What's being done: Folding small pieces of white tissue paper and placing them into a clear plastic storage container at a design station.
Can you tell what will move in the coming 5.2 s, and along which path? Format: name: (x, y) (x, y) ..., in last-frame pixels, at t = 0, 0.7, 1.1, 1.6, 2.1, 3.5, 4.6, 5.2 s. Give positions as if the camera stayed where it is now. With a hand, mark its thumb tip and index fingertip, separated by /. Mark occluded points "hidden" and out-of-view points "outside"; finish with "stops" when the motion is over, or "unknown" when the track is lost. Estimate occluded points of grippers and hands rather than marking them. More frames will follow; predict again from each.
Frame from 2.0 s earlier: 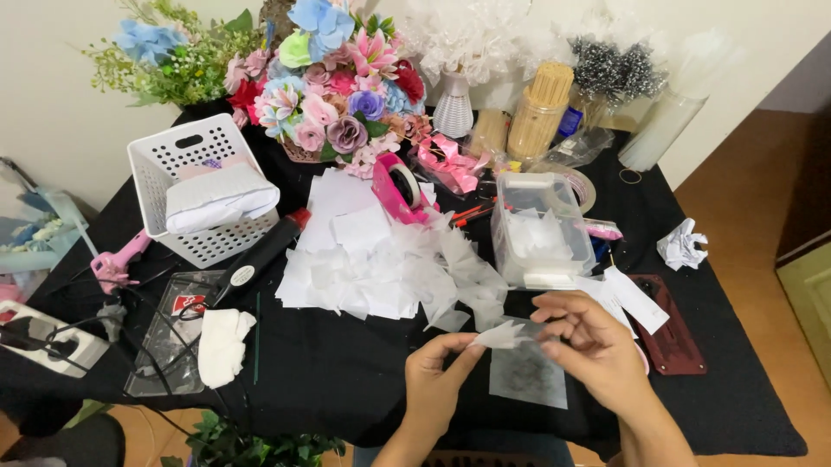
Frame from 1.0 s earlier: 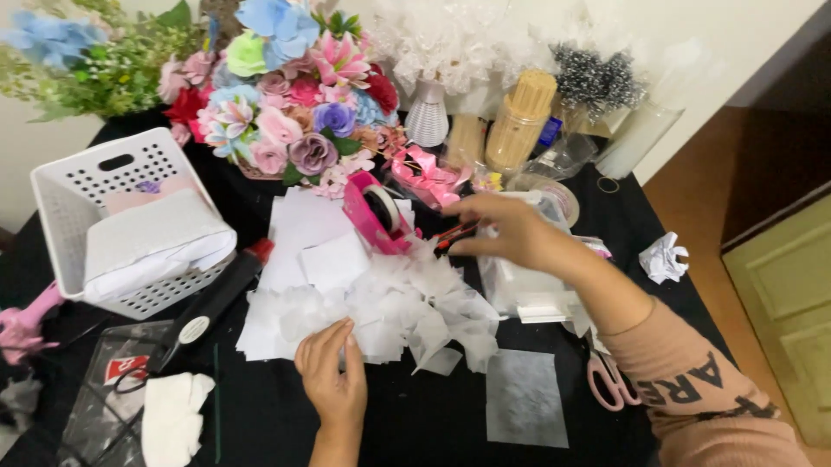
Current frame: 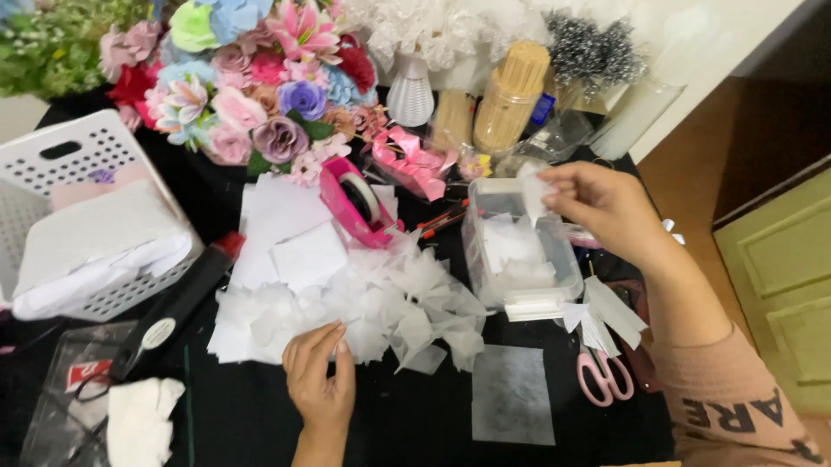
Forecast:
small white tissue piece: (532, 193) (403, 264) hidden hidden hidden hidden hidden hidden
translucent white tissue piece: hidden hidden hidden hidden (538, 228) (527, 302) (470, 336) (468, 352)
left hand: (340, 340)/(344, 329) (359, 346)/(354, 332) (348, 342)/(350, 332) (348, 334)/(352, 326) (391, 349)/(390, 337) (503, 349)/(485, 314) (491, 366)/(472, 330) (489, 365)/(475, 359)
right hand: (548, 202)/(540, 180) (420, 277)/(411, 252) (528, 257)/(519, 244) (521, 247)/(503, 240) (565, 230)/(546, 204) (539, 314)/(531, 287) (503, 367)/(498, 359) (498, 371)/(494, 374)

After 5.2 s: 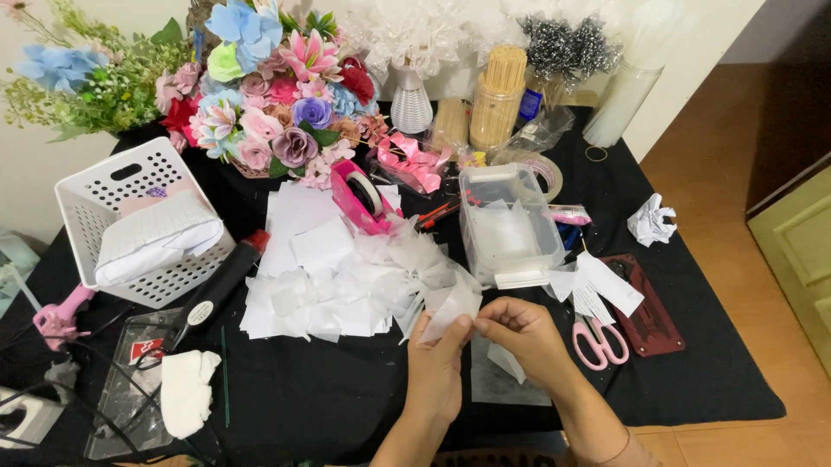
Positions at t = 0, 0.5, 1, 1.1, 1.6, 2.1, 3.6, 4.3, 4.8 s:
translucent white tissue piece: (449, 306) (446, 305) (478, 304) (478, 303) (488, 321) (487, 356) (482, 357) (475, 359) (502, 396)
left hand: (466, 314)/(456, 312) (458, 314)/(444, 289) (498, 316)/(490, 304) (498, 314)/(491, 295) (515, 348)/(450, 270) (506, 341)/(499, 341) (497, 339)/(490, 335) (491, 340)/(497, 344) (514, 380)/(506, 375)
right hand: (476, 322)/(473, 325) (559, 302)/(560, 297) (641, 280)/(639, 272) (593, 299)/(593, 282) (520, 334)/(514, 333) (518, 347)/(511, 342) (509, 346)/(507, 341) (506, 353)/(502, 344) (518, 369)/(512, 367)

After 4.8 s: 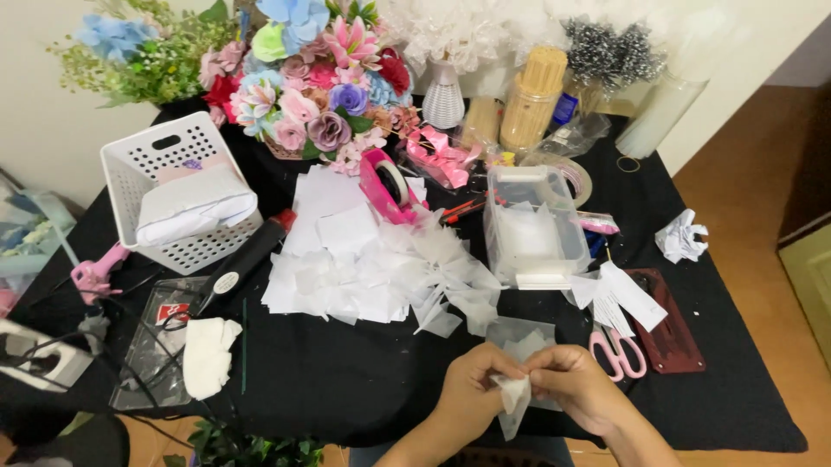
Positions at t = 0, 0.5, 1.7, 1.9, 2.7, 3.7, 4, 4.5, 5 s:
translucent white tissue piece: (513, 398) (510, 404) (501, 330) (509, 337) (508, 335) (409, 243) (392, 240) hidden hidden
small folded white tissue piece: (528, 345) (528, 345) (528, 345) (528, 345) (528, 345) (528, 345) (528, 345) (524, 356) (476, 312)
left hand: (527, 383)/(520, 377) (521, 387)/(516, 382) (447, 332)/(439, 332) (518, 384)/(481, 304) (471, 338)/(457, 302) (424, 269)/(391, 228) (447, 295)/(429, 271) (528, 380)/(503, 326) (457, 314)/(449, 293)
right hand: (531, 374)/(524, 371) (529, 385)/(523, 384) (538, 348)/(535, 334) (534, 348)/(533, 337) (545, 363)/(520, 346) (577, 277)/(573, 269) (562, 308)/(560, 298) (534, 359)/(528, 335) (528, 324)/(526, 299)

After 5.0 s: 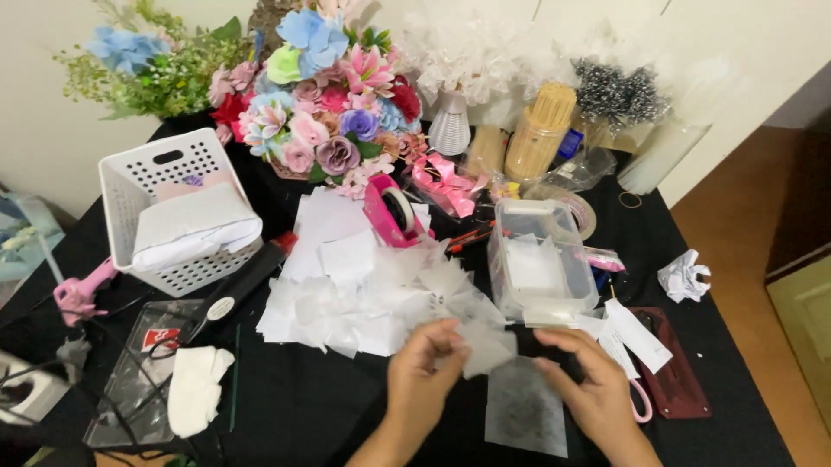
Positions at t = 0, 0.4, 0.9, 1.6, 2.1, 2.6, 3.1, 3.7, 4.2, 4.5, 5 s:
clear plastic storage container: (540, 261) (540, 260) (552, 253) (569, 280) (575, 307) (573, 313) (578, 318) (572, 312) (539, 286) (521, 252) (536, 239)
stack of white tissue sheets: (535, 267) (535, 267) (535, 267) (555, 270) (557, 312) (557, 324) (565, 332) (588, 294) (643, 289) (673, 336) (534, 384)
small folded white tissue piece: (484, 348) (413, 227) (409, 237) hidden hidden hidden hidden hidden hidden hidden hidden
left hand: (464, 349)/(457, 327) (421, 243)/(403, 208) (529, 372)/(525, 346) (562, 353)/(498, 287) (563, 379)/(513, 296) (560, 383)/(513, 304) (559, 385)/(515, 308) (551, 374)/(509, 302) (513, 344)/(483, 292) (495, 317)/(464, 271) (506, 319)/(465, 272)
right hand: (538, 363)/(536, 337) (541, 318)/(540, 290) (556, 308)/(550, 300) (605, 364)/(580, 364) (565, 306)/(565, 257) (564, 289)/(547, 297) (565, 319)/(556, 316) (591, 292)/(575, 304) (704, 276)/(706, 271) (698, 331)/(704, 310) (549, 368)/(581, 335)

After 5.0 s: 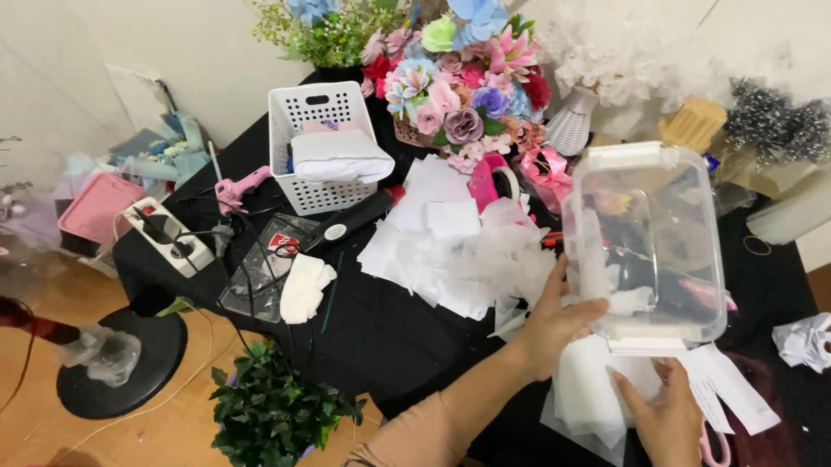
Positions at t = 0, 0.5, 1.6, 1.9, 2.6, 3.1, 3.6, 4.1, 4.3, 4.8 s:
clear plastic storage container: (644, 246) (651, 281) (659, 281) (668, 274) (692, 256) (694, 254) (672, 259) (637, 267) (642, 282) (632, 281)
thin white tissue sheet: hidden hidden hidden hidden hidden hidden hidden (589, 264) (600, 268) (628, 277)
left hand: (603, 302)/(562, 258) (602, 326)/(571, 276) (600, 320)/(575, 266) (611, 314)/(582, 259) (625, 302)/(595, 247) (631, 296)/(599, 241) (617, 317)/(585, 250) (596, 299)/(574, 244) (591, 324)/(570, 258) (585, 315)/(566, 256)
right hand: (618, 379)/(662, 358) (735, 363)/(747, 345) (702, 336)/(711, 308) (714, 330)/(722, 301) (737, 313)/(727, 291) (741, 306)/(735, 281) (729, 329)/(731, 301) (675, 307)/(696, 285) (635, 284)/(624, 234) (648, 271)/(648, 222)

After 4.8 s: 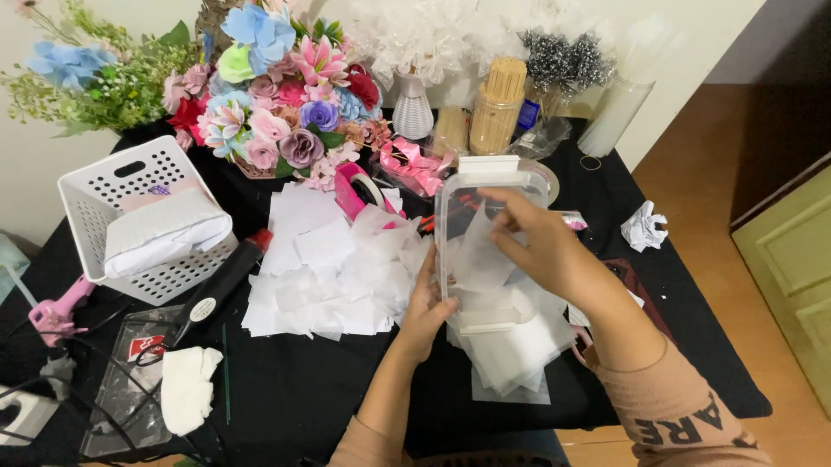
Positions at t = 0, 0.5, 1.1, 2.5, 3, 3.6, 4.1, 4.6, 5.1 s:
clear plastic storage container: (491, 246) (416, 225) (459, 234) (491, 243) (483, 241) (450, 232) (506, 257) (574, 243) (603, 236)
thin white tissue sheet: (480, 249) (573, 309) hidden hidden hidden hidden hidden hidden hidden
small white tissue scrap: hidden hidden hidden (457, 260) (554, 268) hidden hidden hidden hidden
left hand: (462, 296)/(435, 244) (402, 300)/(420, 267) (439, 300)/(426, 243) (466, 308)/(430, 251) (453, 305)/(427, 251) (429, 295)/(435, 252) (459, 311)/(453, 251) (476, 312)/(436, 263) (516, 350)/(515, 341)
right hand: (493, 237)/(477, 194) (577, 308)/(578, 271) (525, 333)/(529, 320) (461, 283)/(460, 285) (560, 300)/(576, 300) (503, 352)/(493, 332) (565, 304)/(549, 245) (603, 289)/(592, 229) (635, 283)/(621, 236)

